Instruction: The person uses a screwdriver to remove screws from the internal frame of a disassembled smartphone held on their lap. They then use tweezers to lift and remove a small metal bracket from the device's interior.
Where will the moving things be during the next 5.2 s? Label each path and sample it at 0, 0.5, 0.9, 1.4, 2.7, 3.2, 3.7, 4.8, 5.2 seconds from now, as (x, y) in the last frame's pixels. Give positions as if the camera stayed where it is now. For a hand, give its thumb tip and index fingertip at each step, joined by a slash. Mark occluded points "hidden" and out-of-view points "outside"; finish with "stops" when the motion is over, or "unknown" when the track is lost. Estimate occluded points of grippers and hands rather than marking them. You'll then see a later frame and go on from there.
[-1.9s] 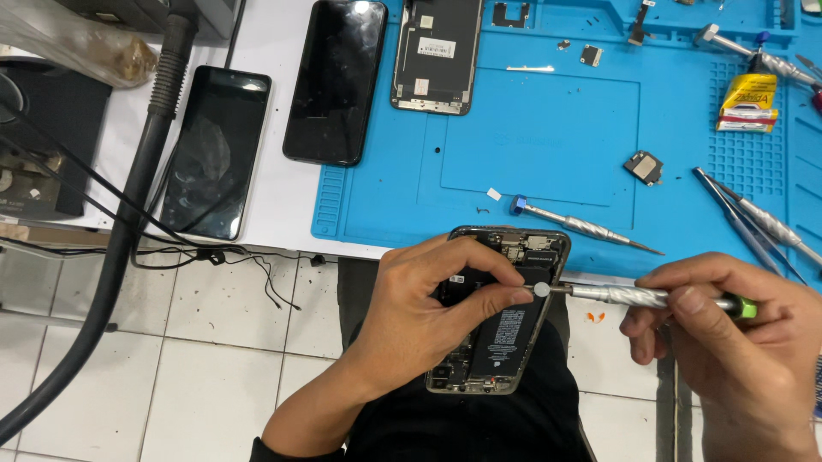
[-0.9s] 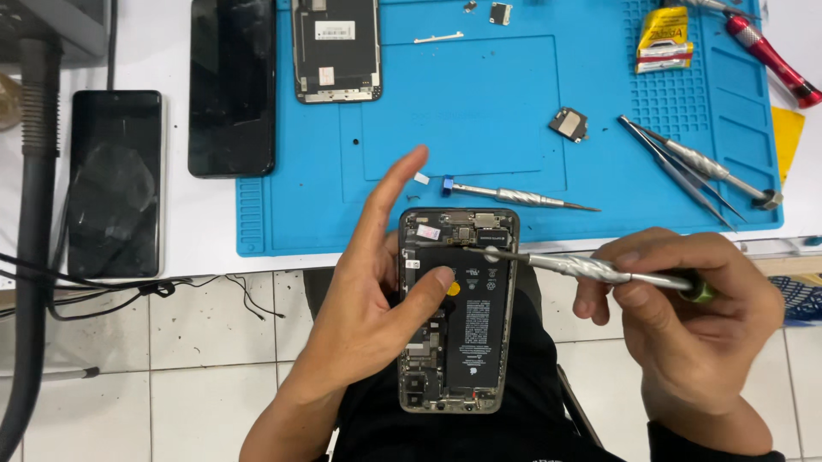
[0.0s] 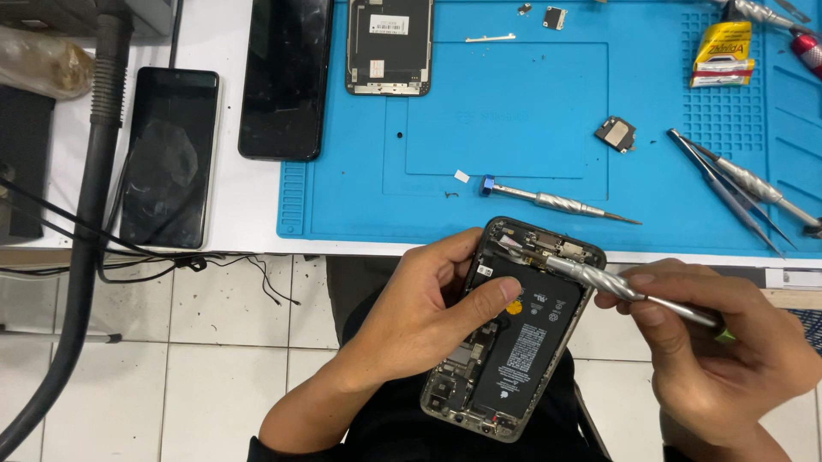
opened smartphone with exposed battery: (511, 329) (512, 329) (507, 329) (503, 333) (501, 335) (491, 334) (483, 333) (428, 301) (443, 304)
silver screwdriver with green cap: (614, 286) (614, 285) (611, 285) (608, 288) (593, 302) (588, 302) (578, 301) (618, 177) (569, 162)
small round silver magnet: (524, 255) (523, 254) (519, 254) (517, 258) (514, 271) (505, 269) (498, 267) (553, 134) (507, 140)
left hand: (517, 282)/(528, 269) (516, 283)/(524, 275) (512, 285)/(525, 271) (511, 288)/(517, 282) (508, 291)/(522, 280) (498, 288)/(510, 280) (487, 285)/(502, 278) (423, 253)/(437, 222) (440, 257)/(456, 228)
right hand: (641, 291)/(644, 278) (633, 286)/(641, 275) (635, 285)/(636, 271) (637, 299)/(638, 280) (609, 322)/(624, 309) (582, 322)/(612, 288) (571, 317)/(602, 291) (624, 185)/(637, 175) (606, 162)/(610, 156)

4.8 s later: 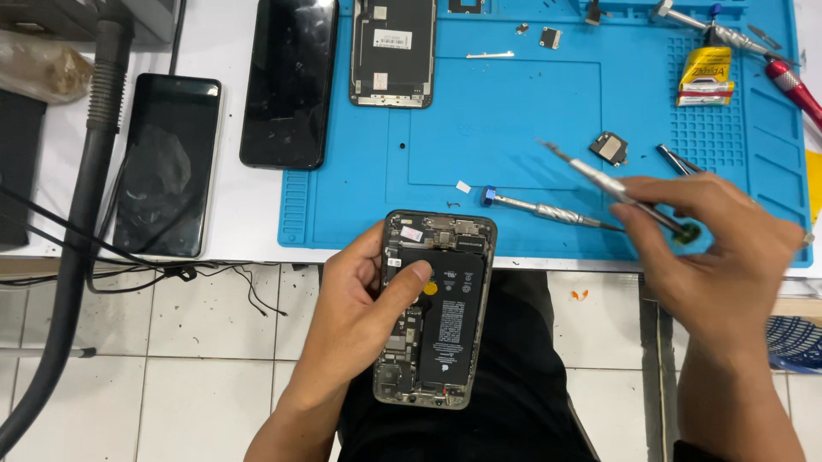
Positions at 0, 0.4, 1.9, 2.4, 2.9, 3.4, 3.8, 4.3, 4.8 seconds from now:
opened smartphone with exposed battery: (434, 309) (449, 312) (489, 329) (496, 334) (501, 343) (498, 344) (506, 341) (511, 343) (521, 352)
silver screwdriver with green cap: (614, 189) (566, 173) stops
small round silver magnet: (551, 146) (505, 152) stops
left hand: (429, 262)/(442, 231) (446, 265)/(460, 237) (494, 295)/(495, 278) (500, 306)/(510, 261) (492, 282)/(498, 303) (492, 273)/(486, 299) (490, 288)/(504, 271) (497, 295)/(505, 261) (508, 310)/(513, 275)
right hand: (619, 196)/(632, 186) (601, 174)/(605, 168) (495, 276)/(496, 262) (508, 293)/(498, 266) (505, 306)/(517, 256) (503, 309)/(508, 254) (532, 303)/(521, 261) (512, 313)/(524, 248) (522, 327)/(536, 248)

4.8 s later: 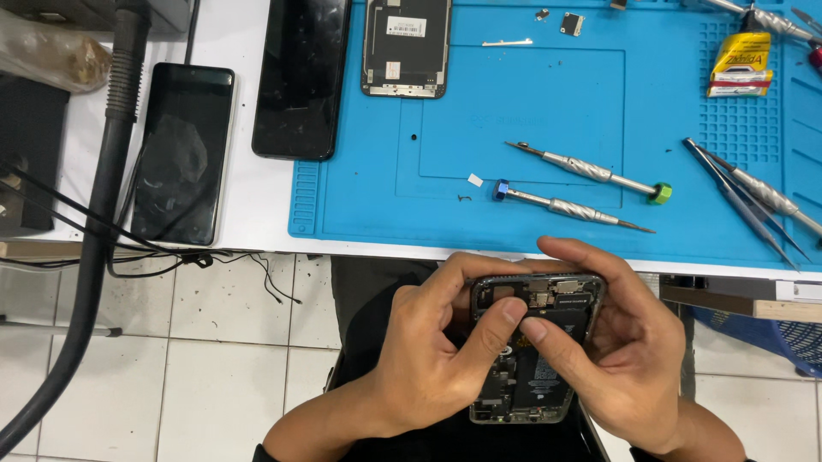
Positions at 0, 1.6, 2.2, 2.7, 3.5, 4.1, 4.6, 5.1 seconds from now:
opened smartphone with exposed battery: (530, 349) (447, 306) (465, 313) (447, 311) (443, 311) (441, 310) (443, 317) (450, 315)
silver screwdriver with green cap: (588, 169) (588, 169) (588, 169) (629, 152) (821, 42) (676, 11) (694, 4) (586, 161)
small round silver magnet: (521, 145) (521, 145) (521, 145) (561, 119) (699, 82) (592, 47) (589, 52) (618, 128)
left hand: (518, 305)/(525, 270) (428, 247)/(438, 245) (448, 251)/(455, 250) (431, 250)/(441, 251) (426, 249)/(439, 242) (424, 251)/(446, 236) (423, 253)/(447, 240) (433, 253)/(448, 242)

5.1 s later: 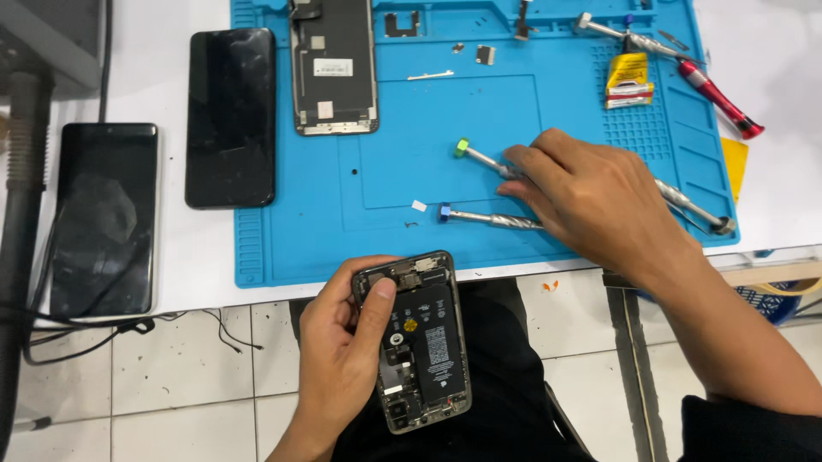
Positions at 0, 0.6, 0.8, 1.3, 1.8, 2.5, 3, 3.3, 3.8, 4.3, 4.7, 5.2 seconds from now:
opened smartphone with exposed battery: (414, 341) (424, 349) (430, 354) (421, 353) (420, 354) (418, 354) (417, 351) (418, 352) (419, 355) (415, 349) (415, 362) (418, 353)
silver screwdriver with green cap: (516, 176) (509, 193) stops
silver screwdriver with dark cap: (673, 195) (673, 195) (679, 187) (636, 197) (612, 206) (607, 118) (630, 121) (610, 132) (618, 154) (595, 145) (577, 129) (561, 109)
small round silver magnet: (538, 146) (572, 203) (572, 203) (572, 203) (572, 203) (572, 203) (572, 203) (570, 128) (587, 147) (558, 141) (519, 111) (496, 93)
left hand: (388, 283)/(402, 269) (396, 291)/(405, 278) (399, 295)/(409, 281) (394, 295)/(405, 281) (395, 296)/(409, 282) (395, 294)/(407, 282) (394, 293)/(409, 281) (396, 293)/(408, 284) (398, 294)/(413, 280) (392, 292)/(408, 275) (384, 293)/(396, 285) (385, 289)/(409, 280)
right hand: (510, 183)/(520, 154) (762, 164)/(753, 145) (656, 201)/(669, 180) (596, 213)/(592, 173) (584, 206)/(582, 203) (557, 133)/(574, 126) (618, 130)/(598, 103) (609, 140)/(578, 112) (590, 158)/(592, 152) (609, 162)/(575, 126) (580, 141)/(588, 111) (555, 124)/(558, 99)

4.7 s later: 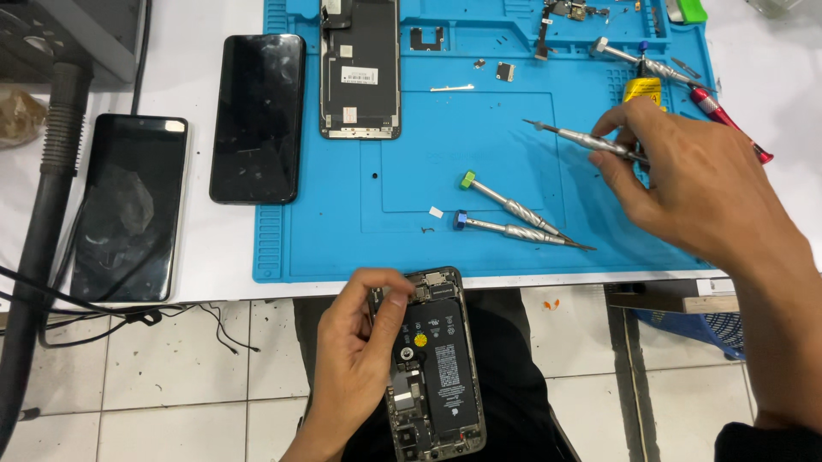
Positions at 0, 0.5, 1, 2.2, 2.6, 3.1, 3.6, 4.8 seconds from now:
opened smartphone with exposed battery: (428, 364) (431, 356) (416, 357) (413, 360) (412, 357) (418, 357) (416, 360) (421, 349)
silver screwdriver with dark cap: (598, 144) (583, 124) (550, 296) (537, 310) (596, 289) (572, 305) (498, 348) (464, 293)
small round silver magnet: (538, 126) (518, 106) (470, 283) (456, 303) (517, 263) (488, 287) (423, 309) hidden
left hand: (400, 294)/(412, 288) (402, 291)/(424, 283) (414, 312)/(418, 293) (411, 316)/(412, 307) (381, 305)/(405, 264) (390, 308)/(411, 278) (389, 310)/(413, 276) (396, 291)/(418, 261)
right hand: (597, 157)/(605, 129) (574, 139)/(577, 115) (558, 320)/(536, 282) (544, 324)/(527, 296) (599, 308)/(620, 305) (620, 320)/(596, 324) (533, 429)/(486, 361) (487, 362)/(455, 286)

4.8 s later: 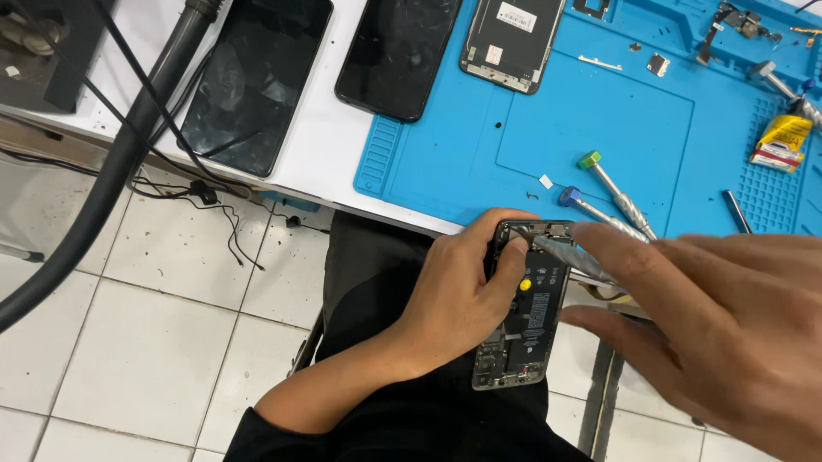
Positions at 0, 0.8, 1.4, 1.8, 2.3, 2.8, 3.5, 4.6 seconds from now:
opened smartphone with exposed battery: (521, 305) (528, 299) (531, 298) (527, 306) (540, 309) (540, 283) (569, 303) (570, 303)
silver screwdriver with dark cap: (588, 264) (585, 247) (572, 245) (775, 116) (739, 114) (744, 180) (701, 279) (704, 289)
small round silver magnet: hidden hidden hidden (687, 99) (664, 101) (634, 163) (588, 254) (590, 262)
left hand: (523, 240)/(539, 221) (525, 234)/(538, 220) (527, 236)/(538, 218) (522, 237)/(529, 196) (526, 240)/(549, 253) (548, 231)/(557, 226) (588, 261)/(587, 248) (589, 261)/(586, 256)
right hand: (590, 337)/(582, 255) (579, 314)/(605, 264) (612, 321)/(568, 253) (786, 130)/(782, 111) (743, 120)/(741, 104) (760, 195)/(751, 171) (737, 297)/(720, 279) (741, 305)/(714, 296)

